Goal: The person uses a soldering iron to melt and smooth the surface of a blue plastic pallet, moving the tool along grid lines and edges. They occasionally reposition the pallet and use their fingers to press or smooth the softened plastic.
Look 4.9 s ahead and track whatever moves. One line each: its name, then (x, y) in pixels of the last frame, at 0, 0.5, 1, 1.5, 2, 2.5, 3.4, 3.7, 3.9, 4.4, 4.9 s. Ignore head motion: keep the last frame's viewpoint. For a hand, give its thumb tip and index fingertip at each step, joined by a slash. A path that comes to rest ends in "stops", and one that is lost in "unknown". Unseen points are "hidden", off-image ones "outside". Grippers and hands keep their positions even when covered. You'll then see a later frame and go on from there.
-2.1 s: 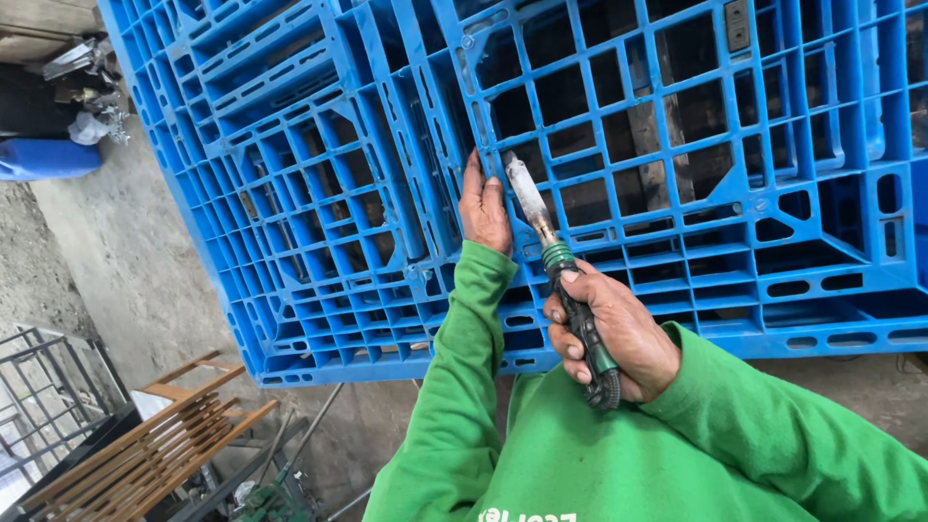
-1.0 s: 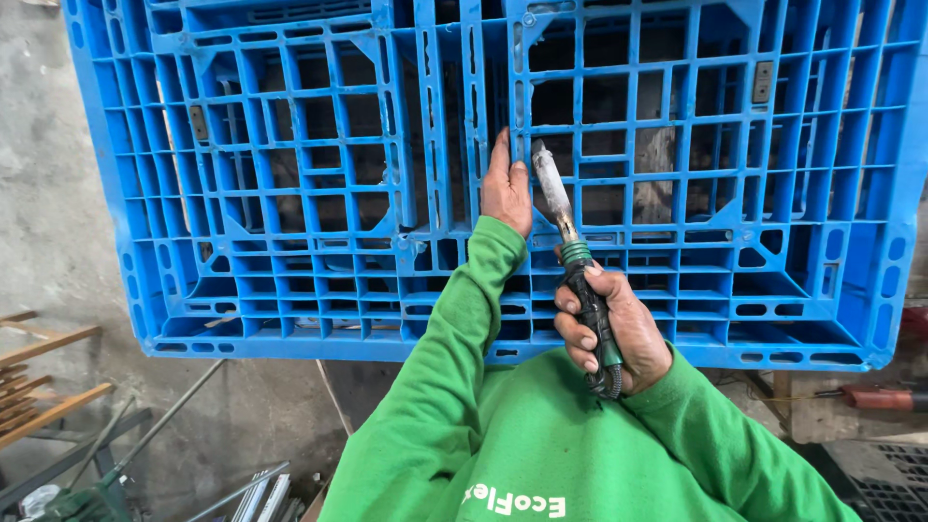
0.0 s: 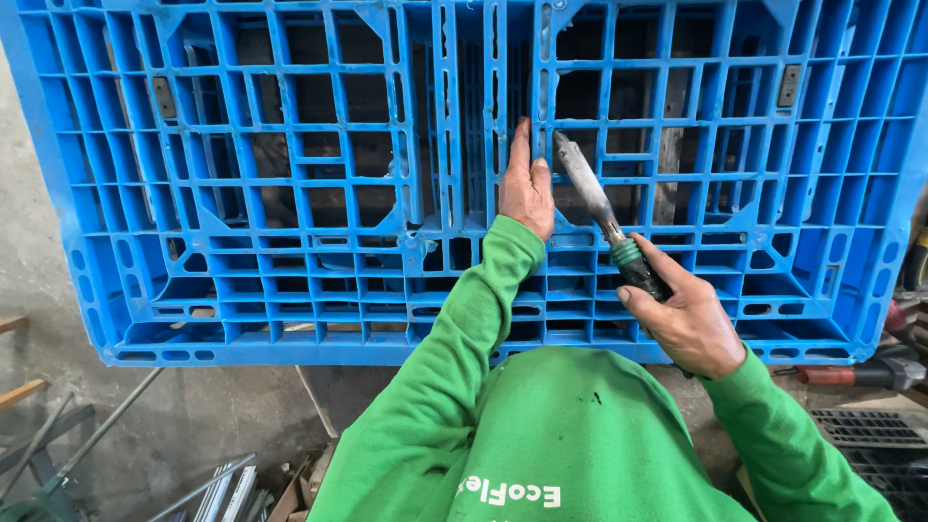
soldering iron with green and black handle: (618, 241) (621, 237) (659, 242) (641, 237) (655, 215) (662, 208) (665, 203) (646, 205) (645, 194) (639, 220) (634, 207)
left hand: (542, 158)/(522, 116) (538, 166)/(522, 128) (570, 169)/(516, 125) (562, 193)/(520, 142) (561, 194)/(516, 141) (562, 193)/(519, 140) (561, 197)/(514, 142) (539, 206)/(488, 155) (510, 211)/(488, 166) (527, 197)/(510, 170) (526, 196)/(507, 169)
right hand: (622, 296)/(631, 237) (624, 291)/(632, 230) (658, 301)/(652, 276) (660, 266)/(642, 246) (679, 243)/(671, 215) (688, 236)/(680, 205) (706, 237)/(691, 209) (673, 231)/(658, 201) (678, 226)/(661, 191) (664, 251)/(656, 215) (649, 237)/(652, 196)

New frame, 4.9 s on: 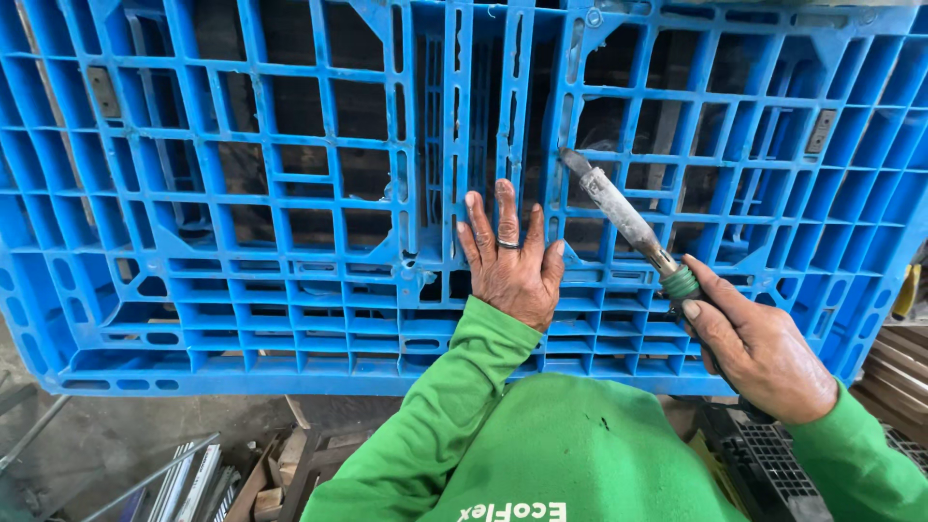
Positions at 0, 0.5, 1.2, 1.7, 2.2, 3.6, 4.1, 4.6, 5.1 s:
soldering iron with green and black handle: (670, 271) (667, 270) (662, 254) (664, 262) (654, 261) (670, 259) (679, 277) (642, 273) (496, 240)
left hand: (560, 244)/(539, 210) (563, 241)/(541, 204) (562, 241)/(540, 204) (561, 236)/(540, 202) (561, 236)/(539, 201) (554, 229)/(535, 195) (534, 258)/(523, 228) (653, 337)/(655, 302) (495, 298)/(504, 277)
right hand: (687, 308)/(688, 261) (690, 304)/(686, 255) (683, 290)/(677, 242) (681, 287)/(679, 241) (670, 292)/(666, 241) (692, 290)/(684, 249) (716, 315)/(689, 264) (724, 374)/(687, 259) (684, 187)/(750, 154)

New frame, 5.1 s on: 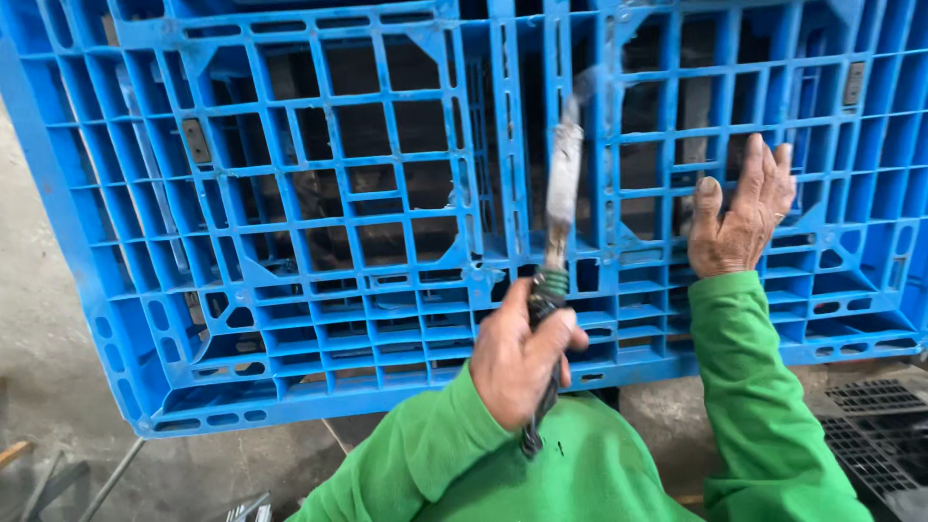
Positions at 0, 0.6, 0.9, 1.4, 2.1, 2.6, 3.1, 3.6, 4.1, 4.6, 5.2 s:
soldering iron with green and black handle: (554, 264) (586, 287) (590, 262) (592, 234) (599, 225) stops
left hand: (567, 317)/(567, 296) (609, 367)/(589, 290) (624, 321)/(604, 280) (633, 278)/(616, 274) (648, 275)/(628, 263) (639, 274)/(623, 266) (633, 280)/(610, 274) (639, 280)/(613, 275) (639, 272)/(623, 264) (634, 286)/(609, 277) (635, 284)/(610, 273)
right hand: (713, 178)/(769, 135) (699, 172)/(733, 134) (690, 171)/(714, 141) (697, 174)/(711, 150) (704, 172)/(712, 155) (705, 168)/(710, 151) (708, 167)/(713, 151) stops

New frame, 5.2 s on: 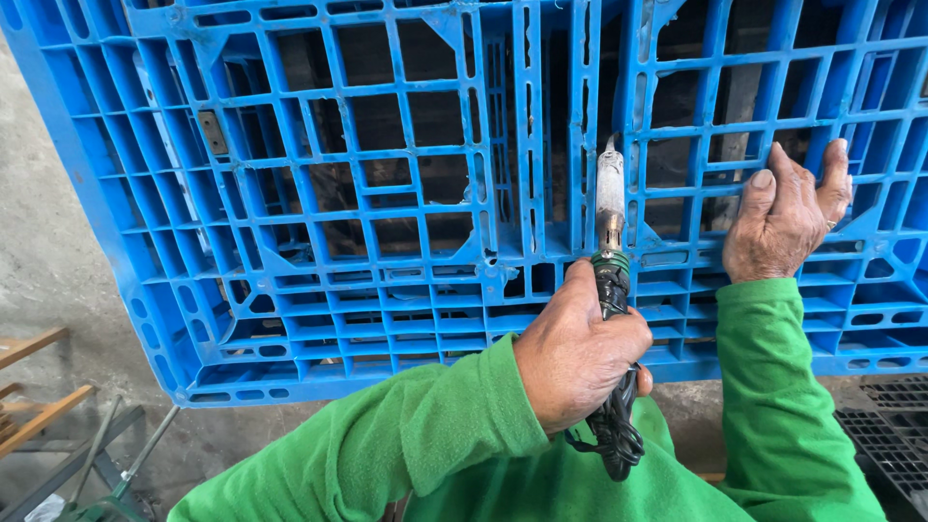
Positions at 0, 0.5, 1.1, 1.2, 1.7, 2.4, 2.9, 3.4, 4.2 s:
soldering iron with green and black handle: (610, 252) (612, 253) (602, 261) (601, 262) (602, 256) (566, 248) (555, 208) (565, 202) (573, 193)
left hand: (646, 329)/(623, 307) (650, 332)/(624, 308) (634, 333)/(620, 313) (632, 339)/(618, 316) (631, 339)/(623, 304) (576, 338)/(555, 267) (505, 287)/(523, 197) (511, 261)/(520, 188) (524, 267)/(527, 185)
right hand: (764, 175)/(769, 156) (766, 176)/(771, 157) (760, 173)/(766, 153) (760, 174)/(766, 152) (760, 171)/(767, 149) (751, 165)/(759, 143) (735, 168)/(760, 138) stops

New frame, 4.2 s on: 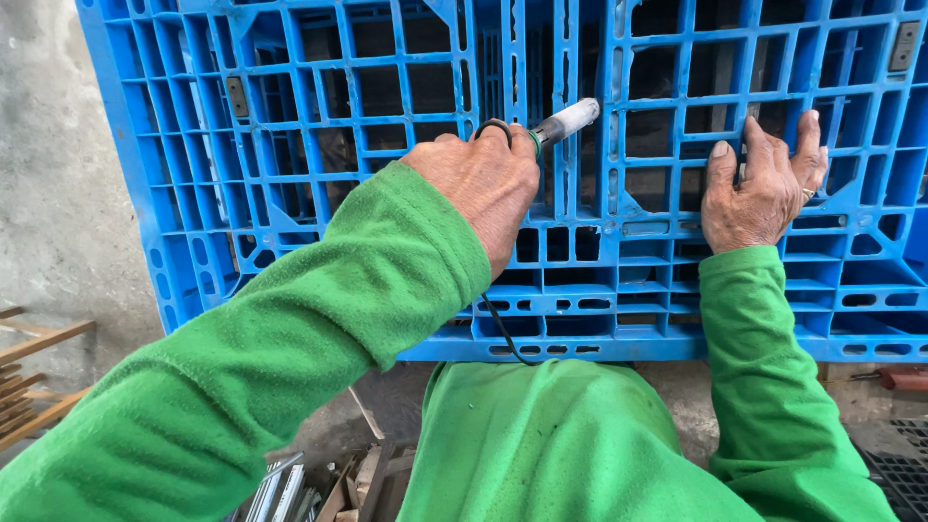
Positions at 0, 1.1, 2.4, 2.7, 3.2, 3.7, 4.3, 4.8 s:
soldering iron with green and black handle: (536, 136) (552, 127) (547, 129) (548, 128) (551, 129) (556, 125) (583, 112) (583, 116)
left hand: (492, 205)/(497, 130) (513, 190)/(512, 150) (505, 188)/(508, 134) (503, 192)/(510, 148) (497, 198)/(517, 142) (500, 192)/(520, 136) (516, 171)/(537, 123) (524, 174)/(537, 134)

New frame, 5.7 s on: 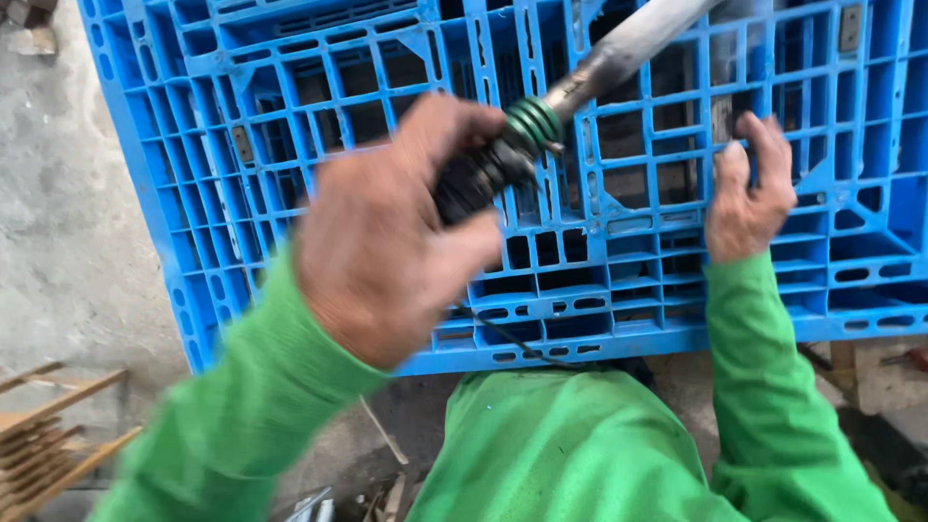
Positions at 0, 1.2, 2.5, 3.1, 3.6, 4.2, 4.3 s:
soldering iron with green and black handle: (551, 110) (703, 209) (727, 171) (701, 186) (678, 183) (655, 226) (651, 240)
left hand: (479, 222)/(479, 136) (555, 172)/(508, 129) (531, 177)/(506, 141) (540, 191)/(527, 173) (540, 192)/(526, 173) (520, 183)/(518, 152) (517, 169)/(513, 139)
right hand: (735, 148)/(745, 118) (716, 262)/(726, 184) (752, 223)/(742, 154) (735, 234)/(715, 160) (713, 236)/(690, 160) (667, 264)/(644, 247) (668, 280)/(637, 262)

